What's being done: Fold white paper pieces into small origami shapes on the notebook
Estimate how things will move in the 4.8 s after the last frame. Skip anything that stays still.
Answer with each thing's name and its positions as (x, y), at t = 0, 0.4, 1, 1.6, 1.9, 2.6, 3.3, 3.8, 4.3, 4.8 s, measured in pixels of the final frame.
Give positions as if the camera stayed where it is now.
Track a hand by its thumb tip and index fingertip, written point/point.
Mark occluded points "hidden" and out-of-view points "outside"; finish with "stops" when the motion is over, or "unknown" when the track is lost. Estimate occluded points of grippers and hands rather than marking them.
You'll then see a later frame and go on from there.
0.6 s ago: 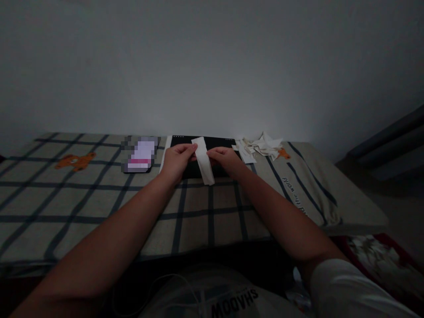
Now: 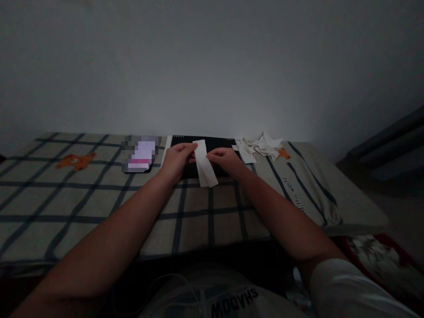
white paper piece: (203, 163) (204, 163) (205, 157) (203, 157) (205, 157) (202, 152) (206, 152) (202, 150) (203, 148) (203, 146)
left hand: (197, 145)/(198, 148) (197, 144)/(196, 149) (204, 152)/(204, 155) (202, 149)/(203, 153) (203, 150)/(203, 153) (203, 150)/(202, 152) (205, 152)/(204, 156) (203, 151)/(200, 154) (205, 153)/(203, 155) (204, 153)/(204, 155)

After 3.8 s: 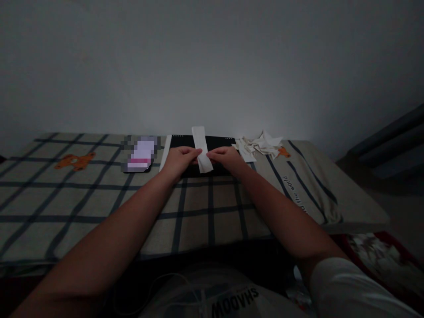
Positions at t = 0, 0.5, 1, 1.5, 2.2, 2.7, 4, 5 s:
white paper piece: (201, 149) (203, 147) (203, 145) (203, 142) (204, 140) (203, 140) (202, 142) (204, 150)
left hand: (203, 150)/(200, 154) (204, 152)/(202, 154) (204, 152)/(204, 154) (206, 154)/(205, 156) (208, 157)/(205, 159) (207, 159)/(205, 160) (203, 154)/(200, 154) (202, 153)/(202, 154)

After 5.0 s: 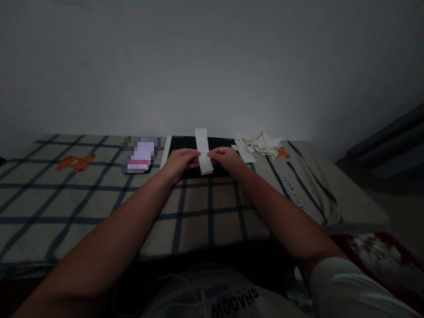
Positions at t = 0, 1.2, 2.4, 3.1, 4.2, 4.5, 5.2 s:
white paper piece: (203, 151) (199, 158) (202, 143) (203, 139) (200, 148) (205, 152) (203, 151)
left hand: (202, 154)/(201, 155) (190, 143)/(190, 146) (203, 155)/(201, 156) (204, 158)/(202, 159) (206, 153)/(205, 153) (206, 155)/(210, 154) (203, 155)/(196, 157)
right hand: (208, 155)/(207, 156) (204, 161)/(204, 162) (208, 154)/(207, 155) (209, 154)/(209, 156) (203, 159)/(205, 163) (210, 147)/(207, 154) (209, 150)/(211, 151)

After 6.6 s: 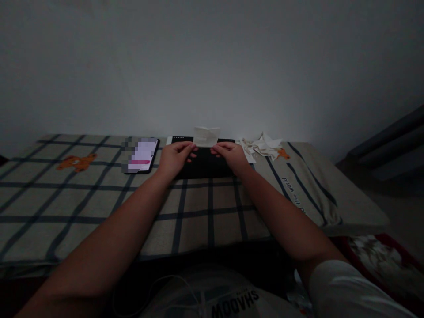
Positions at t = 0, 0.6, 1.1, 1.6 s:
white paper piece: (206, 137) (205, 140) (203, 148) (203, 152)

